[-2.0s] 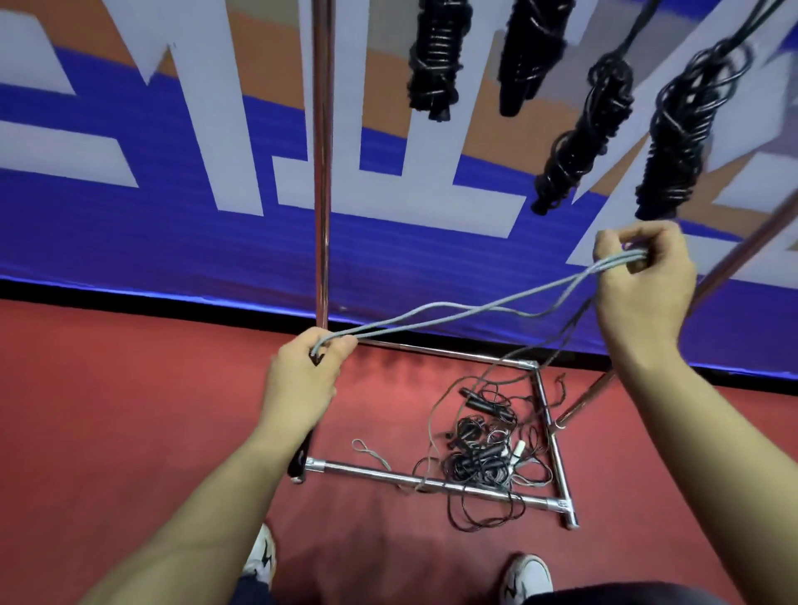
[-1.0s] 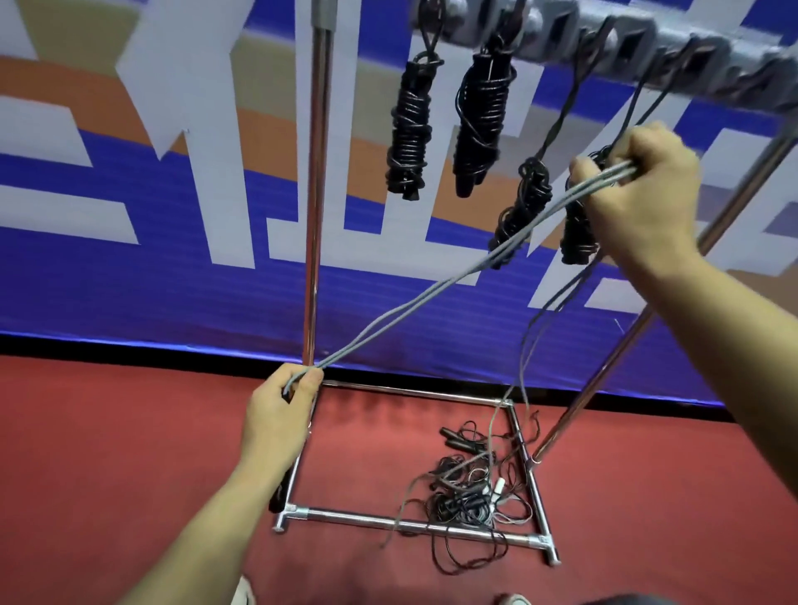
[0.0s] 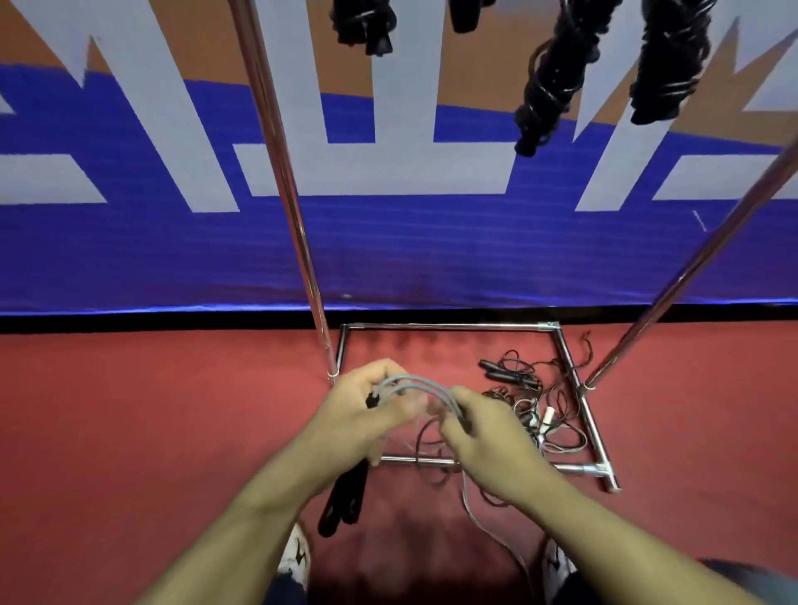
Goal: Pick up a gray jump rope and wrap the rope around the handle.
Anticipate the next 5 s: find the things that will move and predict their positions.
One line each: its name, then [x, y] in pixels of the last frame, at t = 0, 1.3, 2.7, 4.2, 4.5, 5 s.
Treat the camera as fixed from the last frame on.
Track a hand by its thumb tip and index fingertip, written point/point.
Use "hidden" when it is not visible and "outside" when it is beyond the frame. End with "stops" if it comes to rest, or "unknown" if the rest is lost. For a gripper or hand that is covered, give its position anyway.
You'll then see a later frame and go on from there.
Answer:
gray jump rope with black handles: [380, 405] [413, 366] [413, 367] [373, 394] [375, 379] [396, 383]
left hand: [426, 397]/[411, 405] [378, 355]/[387, 349] [362, 331]/[392, 360] [334, 330]/[336, 367] [313, 326]/[332, 352] [336, 340]/[356, 363]
right hand: [437, 412]/[438, 424] [437, 404]/[428, 413] [423, 368]/[414, 407] [402, 456]/[394, 442] [401, 433]/[420, 423] [427, 392]/[399, 422]

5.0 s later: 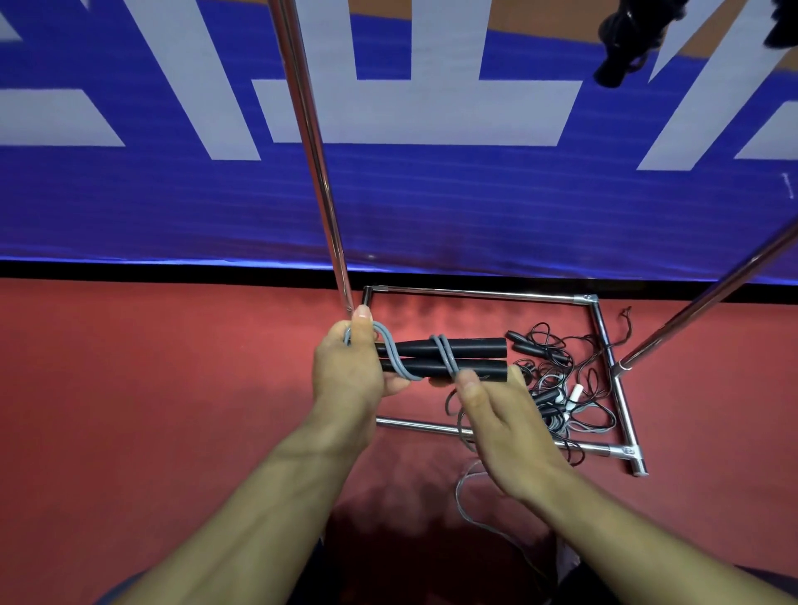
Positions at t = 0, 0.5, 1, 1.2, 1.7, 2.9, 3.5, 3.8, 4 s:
gray jump rope with black handles: [424, 357] [447, 358] [447, 360] [443, 363] [431, 396] [401, 349] [398, 345] [395, 338] [391, 339]
left hand: [359, 306]/[381, 332] [390, 327]/[418, 332] [399, 316]/[423, 333] [393, 306]/[415, 322] [393, 321]/[406, 321] [340, 303]/[360, 302] [331, 307]/[351, 301] [323, 311]/[342, 300] [321, 309]/[338, 298]
right hand: [460, 372]/[426, 401] [463, 343]/[440, 350] [445, 360]/[433, 378] [440, 376]/[451, 399] [438, 441]/[434, 425] [419, 432]/[408, 417] [433, 418]/[428, 422] [460, 380]/[437, 384] [445, 395]/[413, 388]

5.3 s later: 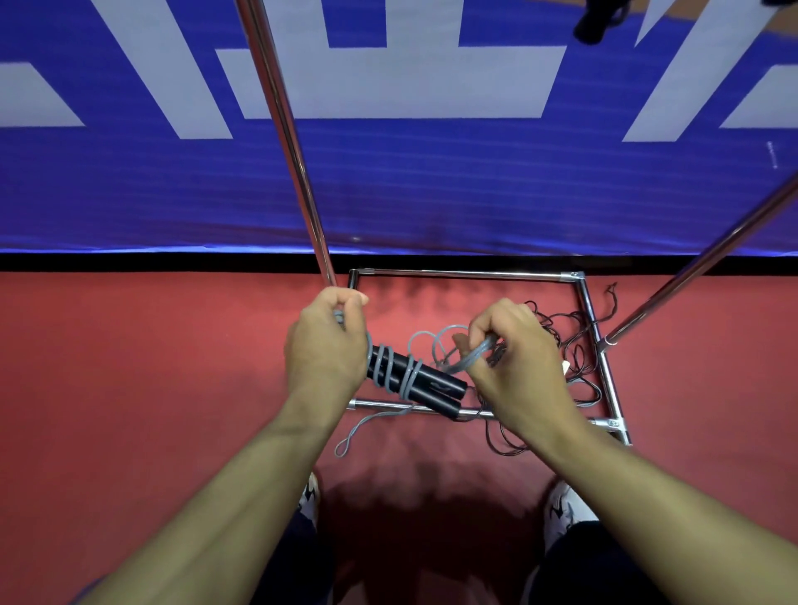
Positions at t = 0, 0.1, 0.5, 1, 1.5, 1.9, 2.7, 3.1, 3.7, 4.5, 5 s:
gray jump rope with black handles: [397, 372] [390, 364] [372, 327] [379, 330] [392, 332] [409, 340] [413, 365] [420, 391] [380, 338] [380, 332] [391, 341]
left hand: [348, 296]/[365, 298] [332, 286]/[349, 286] [295, 283]/[317, 274] [306, 290]/[326, 285] [319, 301]/[338, 292] [338, 307]/[356, 300] [369, 306]/[386, 310] [390, 322]/[407, 330] [317, 290]/[335, 287] [313, 288]/[333, 285] [328, 289]/[350, 286]
right hand: [462, 342]/[474, 346] [462, 359]/[456, 363] [414, 384]/[432, 384] [425, 358]/[401, 371] [447, 325]/[433, 356] [431, 343]/[438, 398] [406, 392]/[392, 382] [472, 348]/[454, 336] [421, 398]/[410, 367] [409, 402]/[412, 405] [413, 428]/[380, 427]

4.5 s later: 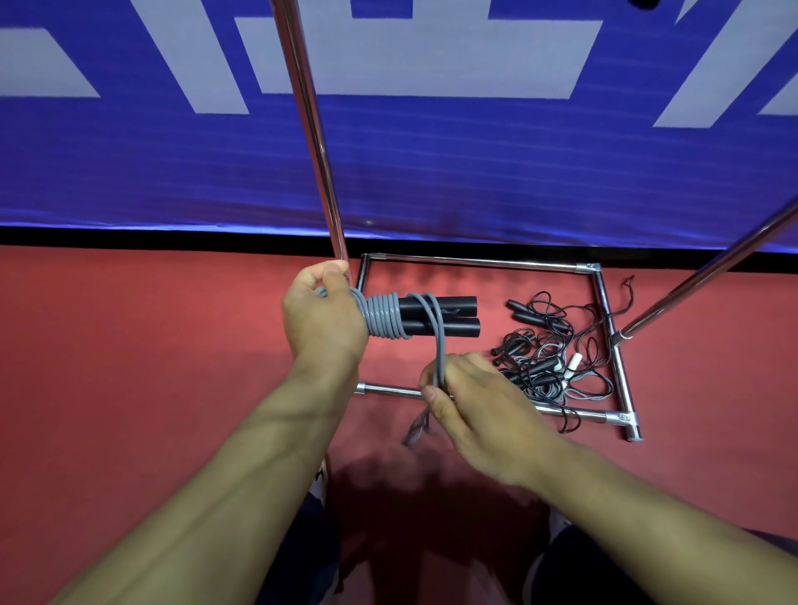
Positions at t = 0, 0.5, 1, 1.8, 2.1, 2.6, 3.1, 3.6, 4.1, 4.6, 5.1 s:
gray jump rope with black handles: [399, 316] [410, 325] [425, 350] [437, 383] [419, 372] [402, 349] [389, 321] [398, 319] [400, 316] [407, 316] [409, 314]
left hand: [332, 268]/[352, 265] [347, 270]/[369, 267] [381, 291]/[402, 291] [405, 316]/[422, 328] [380, 290]/[394, 297] [346, 260]/[360, 259] [314, 275]/[332, 264] [323, 268]/[342, 260] [323, 277]/[342, 270] [332, 280]/[351, 272] [335, 283]/[352, 274]
right hand: [428, 387]/[429, 390] [429, 414]/[397, 411] [462, 369]/[459, 369] [482, 325]/[491, 321] [479, 334]/[495, 345] [468, 371]/[455, 371] [426, 390]/[418, 363] [422, 363]/[446, 360] [452, 352]/[432, 362] [444, 352]/[422, 361] [456, 328]/[437, 360]

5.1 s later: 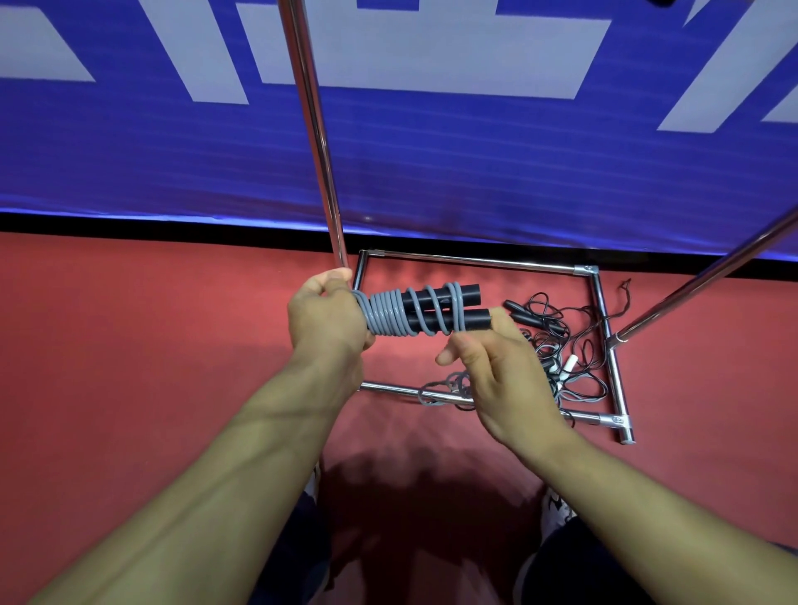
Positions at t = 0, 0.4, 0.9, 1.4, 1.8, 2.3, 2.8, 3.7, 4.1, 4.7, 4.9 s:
gray jump rope with black handles: [409, 312] [433, 326] [445, 332] [377, 286] [347, 274] [426, 369] [391, 321] [401, 310] [406, 316] [431, 330] [440, 327]
left hand: [334, 278]/[351, 269] [361, 300]/[379, 292] [377, 278]/[399, 282] [303, 266]/[314, 251] [273, 268]/[282, 250] [386, 287]/[403, 299] [314, 265]/[336, 262] [322, 272]/[342, 265] [327, 282]/[347, 274] [356, 294]/[377, 291] [368, 274]/[389, 276]
right hand: [457, 328]/[437, 359] [482, 317]/[446, 291] [452, 316]/[477, 399] [453, 371]/[439, 380] [426, 384]/[413, 356] [512, 307]/[509, 303] [444, 387]/[438, 381] [456, 353]/[431, 344] [449, 343]/[432, 356] [454, 325]/[445, 393] [460, 319]/[476, 384]

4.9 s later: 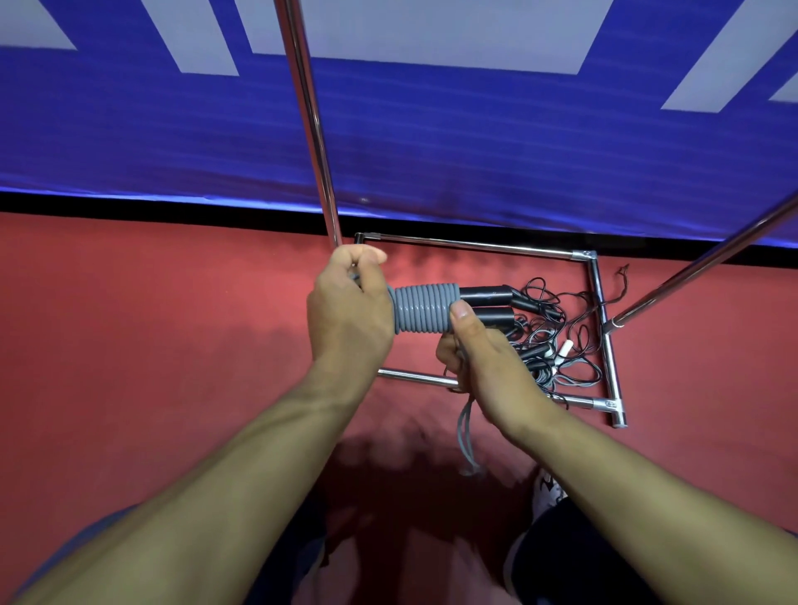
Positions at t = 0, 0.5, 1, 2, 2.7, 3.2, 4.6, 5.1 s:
gray jump rope with black handles: [434, 308] [412, 310] [426, 349] [398, 290] [417, 307] [406, 288] [406, 335] [389, 302]
left hand: [361, 253]/[382, 255] [339, 243]/[363, 246] [376, 268]/[393, 278] [317, 256]/[337, 249] [340, 280]/[361, 270] [321, 246]/[343, 239] [343, 258]/[363, 262] [310, 243]/[334, 242]
right hand: [454, 299]/[469, 366] [421, 364]/[420, 377] [494, 280]/[491, 272] [437, 315]/[419, 326] [465, 294]/[434, 347] [426, 351]/[412, 371] [489, 291]/[499, 291] [429, 350]/[444, 353]

